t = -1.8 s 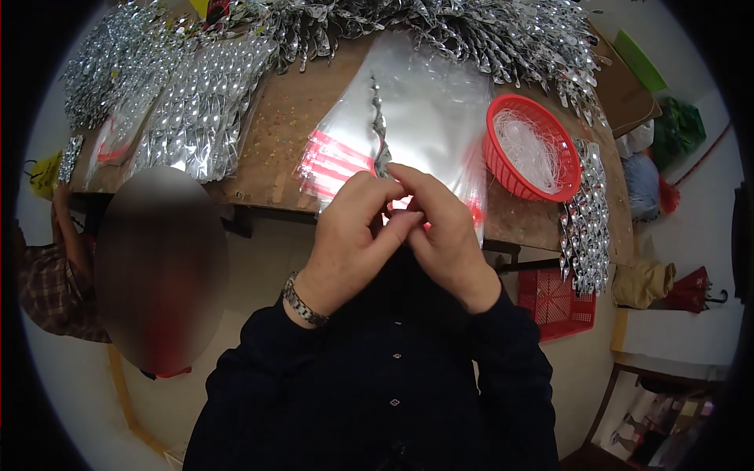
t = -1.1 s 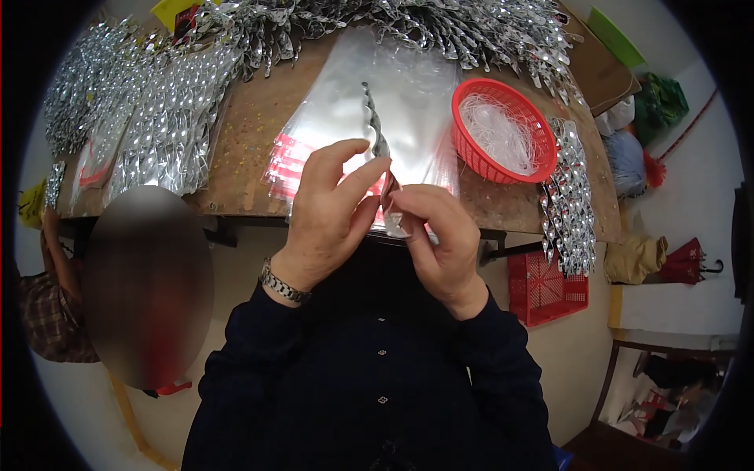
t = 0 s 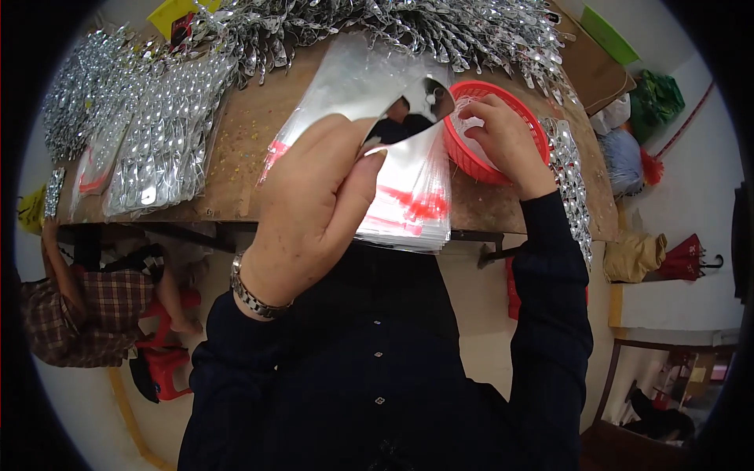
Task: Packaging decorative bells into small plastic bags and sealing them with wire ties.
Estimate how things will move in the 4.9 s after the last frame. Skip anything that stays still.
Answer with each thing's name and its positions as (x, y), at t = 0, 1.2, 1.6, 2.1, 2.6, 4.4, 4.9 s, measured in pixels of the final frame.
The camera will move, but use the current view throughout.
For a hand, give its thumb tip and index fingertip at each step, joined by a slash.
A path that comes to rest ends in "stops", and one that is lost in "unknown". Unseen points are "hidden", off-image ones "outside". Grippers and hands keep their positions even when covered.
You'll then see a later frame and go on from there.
twisted silver spiral ornament: (395, 127) (424, 178) (421, 182) (407, 189) (406, 194) (434, 205) (437, 210)
thin clear string: hidden (463, 173) (460, 192) (464, 198) (462, 198) hidden (463, 216)
left hand: (370, 160)/(378, 135) (436, 202)/(441, 195) (443, 204)/(440, 214) (421, 213)/(422, 222) (420, 219)/(418, 232) (424, 222)/(435, 226) (428, 229)/(436, 231)
right hand: (472, 127)/(469, 113) (493, 166)/(483, 167) (479, 188)/(468, 186) (474, 213)/(479, 183) (444, 227)/(444, 226) unknown

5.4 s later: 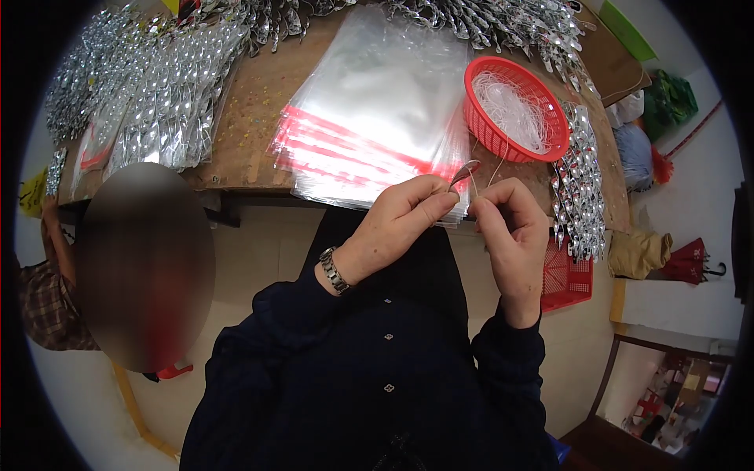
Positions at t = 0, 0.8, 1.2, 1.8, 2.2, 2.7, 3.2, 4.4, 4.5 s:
twisted silver spiral ornament: (457, 179) (456, 179) (457, 181) (466, 194) (478, 204) (456, 217) (438, 233) (398, 217) (398, 217)
thin clear string: (487, 188) (487, 189) (488, 186) (491, 181) (503, 178) (485, 186) (473, 198) (458, 227) (459, 226)
left hand: (447, 198)/(456, 200) (447, 200)/(456, 199) (449, 202)/(456, 202) (456, 211)/(457, 215) (466, 225)/(476, 217) (443, 212)/(457, 204) (437, 221)/(442, 224) (373, 120)/(385, 130) (372, 119)/(384, 130)

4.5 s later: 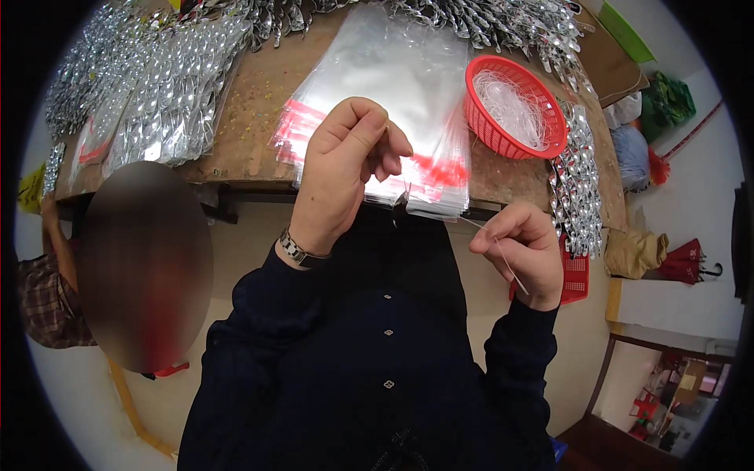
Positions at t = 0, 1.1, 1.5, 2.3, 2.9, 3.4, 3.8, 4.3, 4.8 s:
thin clear string: (461, 218) (445, 169) (456, 190) (448, 181) (420, 211) (423, 205) (452, 172) (462, 166) (472, 170)
left hand: (376, 113)/(388, 123) (433, 162)/(442, 144) (439, 183)/(447, 171) (430, 165)/(437, 166) (427, 162)/(434, 161) (426, 166)/(435, 165) (437, 174)/(443, 170) (447, 175)/(453, 171) (455, 179)/(461, 182)
right hand: (494, 249)/(493, 237) (451, 188)/(446, 174) (461, 182)/(457, 181) (444, 197)/(442, 162) (430, 208)/(439, 158) (430, 208)/(440, 159) (474, 181)/(468, 139) (485, 166)/(480, 156) (497, 162)/(497, 163)

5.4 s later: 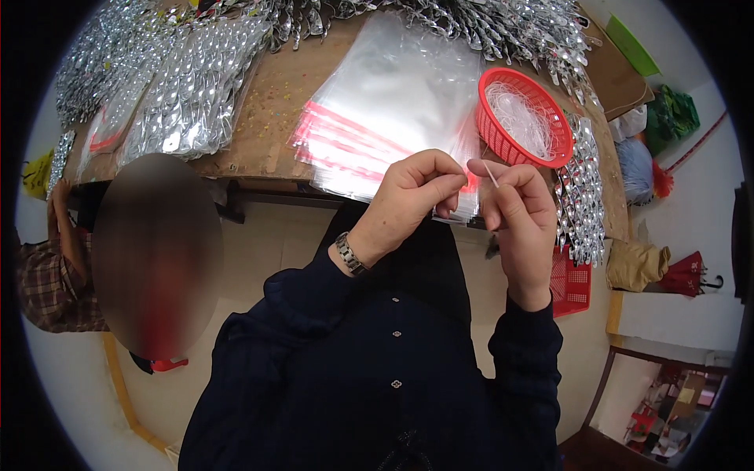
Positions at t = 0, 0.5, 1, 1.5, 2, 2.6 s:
thin clear string: (488, 173) (464, 179) (461, 184) (471, 194) stops
left hand: (457, 178)/(463, 179) (460, 188)/(465, 191) (459, 191)/(463, 198) (460, 199)/(466, 206) (461, 207)/(468, 214) (463, 199)/(466, 204)
right hand: (505, 181)/(499, 188) (476, 211)/(476, 208) (466, 218)/(467, 215) (487, 201)/(487, 203) (483, 197)/(483, 196) (488, 198)/(486, 190)

